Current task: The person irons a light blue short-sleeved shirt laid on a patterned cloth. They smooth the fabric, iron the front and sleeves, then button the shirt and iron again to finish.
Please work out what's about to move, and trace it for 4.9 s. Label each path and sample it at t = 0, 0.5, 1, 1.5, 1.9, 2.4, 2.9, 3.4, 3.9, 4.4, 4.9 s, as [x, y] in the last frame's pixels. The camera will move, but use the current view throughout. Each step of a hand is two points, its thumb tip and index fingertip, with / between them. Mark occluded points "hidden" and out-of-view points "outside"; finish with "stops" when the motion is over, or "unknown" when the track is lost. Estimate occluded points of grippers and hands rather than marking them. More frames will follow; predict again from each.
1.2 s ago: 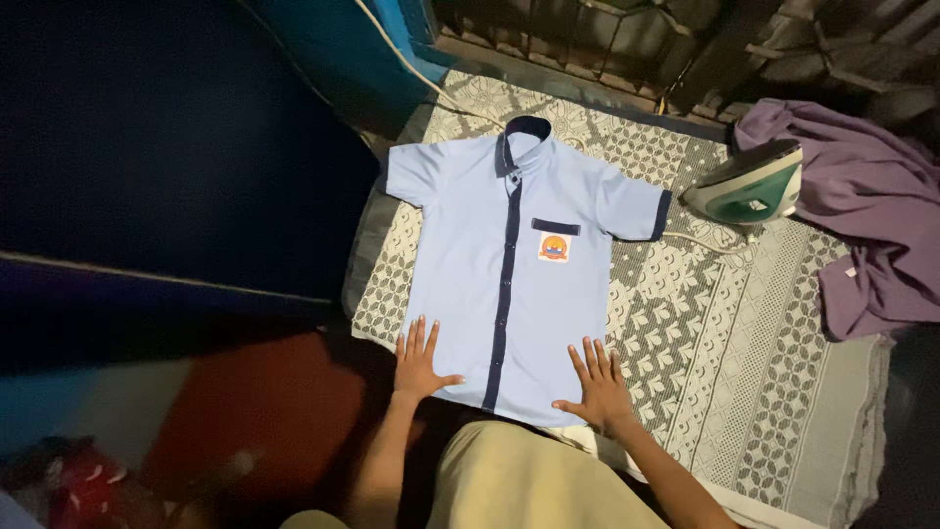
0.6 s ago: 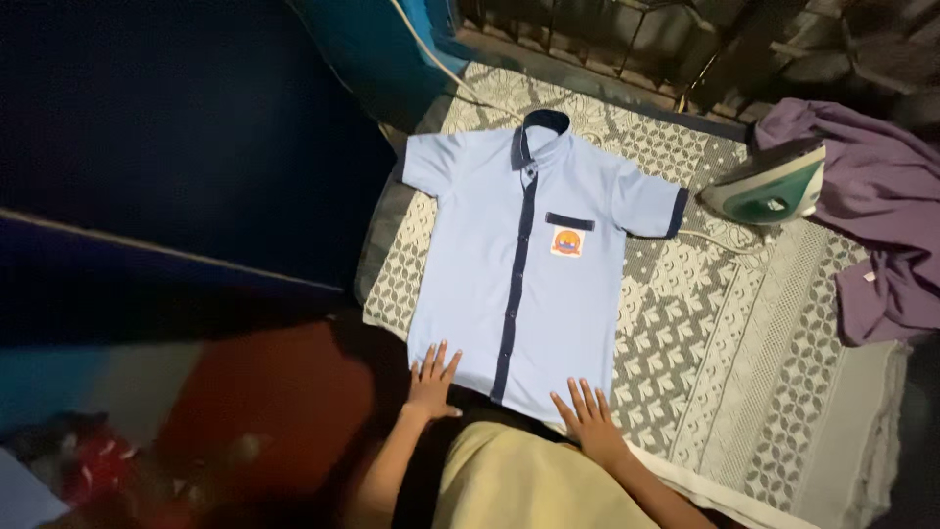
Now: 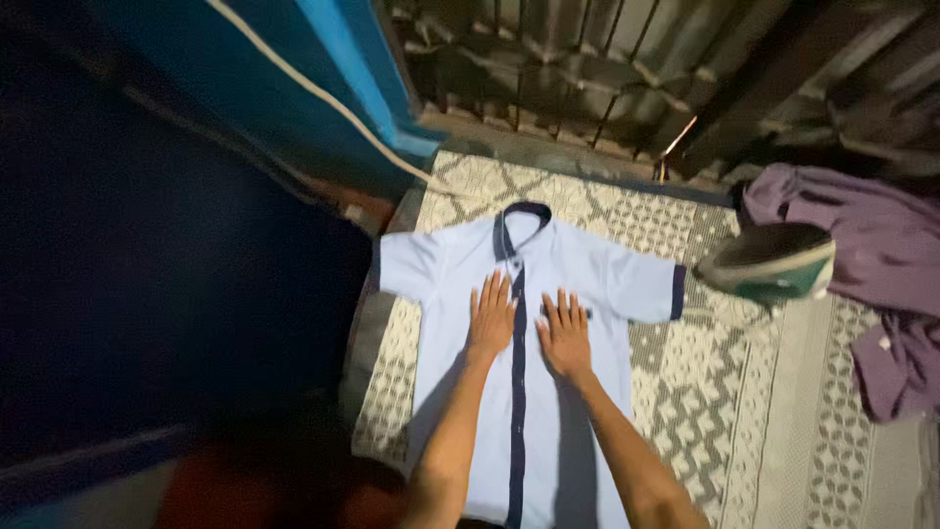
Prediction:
green and white iron: [771, 264] [771, 264] [771, 264] [771, 264] [776, 264] [736, 248] [584, 326] [593, 307] [575, 417] [587, 463] [645, 460]
left hand: [518, 301]/[509, 275] [479, 290]/[465, 260] [493, 302]/[471, 273] [528, 420]/[505, 386] [506, 481]/[484, 445] [465, 444]/[437, 418] [443, 469]/[415, 460] [436, 493]/[444, 490] [434, 493]/[442, 494] [480, 461]/[474, 450] [585, 464]/[568, 423]
right hand: [539, 327]/[547, 297] [542, 310]/[558, 278] [574, 321]/[586, 288] [767, 318]/[848, 307] [786, 287]/[802, 273] [773, 276]/[773, 249] [622, 335]/[570, 345] [601, 329]/[576, 331] [586, 446]/[569, 450] [598, 494]/[572, 498] [666, 499]/[639, 490]

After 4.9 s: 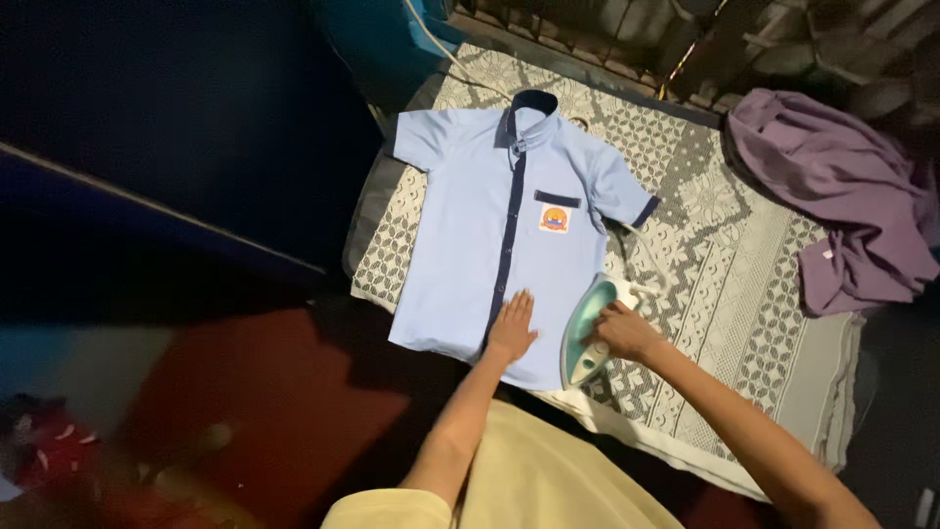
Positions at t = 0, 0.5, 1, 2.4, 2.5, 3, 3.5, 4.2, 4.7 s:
green and white iron: [593, 331] [590, 237] [477, 238] [448, 239] [459, 218] [433, 214] [468, 184] [706, 148] [710, 175]
left hand: [541, 327]/[531, 292] [545, 386]/[541, 340] [409, 295]/[404, 291] [401, 304]/[395, 296] [401, 305]/[396, 299] [398, 305]/[390, 301] [387, 295]/[386, 296] [490, 206]/[471, 176] [481, 190]/[464, 155]
right hand: [606, 351]/[584, 345] [607, 261]/[578, 248] [488, 252]/[474, 260] [454, 254]/[439, 259] [470, 228]/[472, 226] [437, 228]/[422, 227] [471, 200]/[451, 180] [715, 161]/[732, 150] [714, 195]/[726, 192]

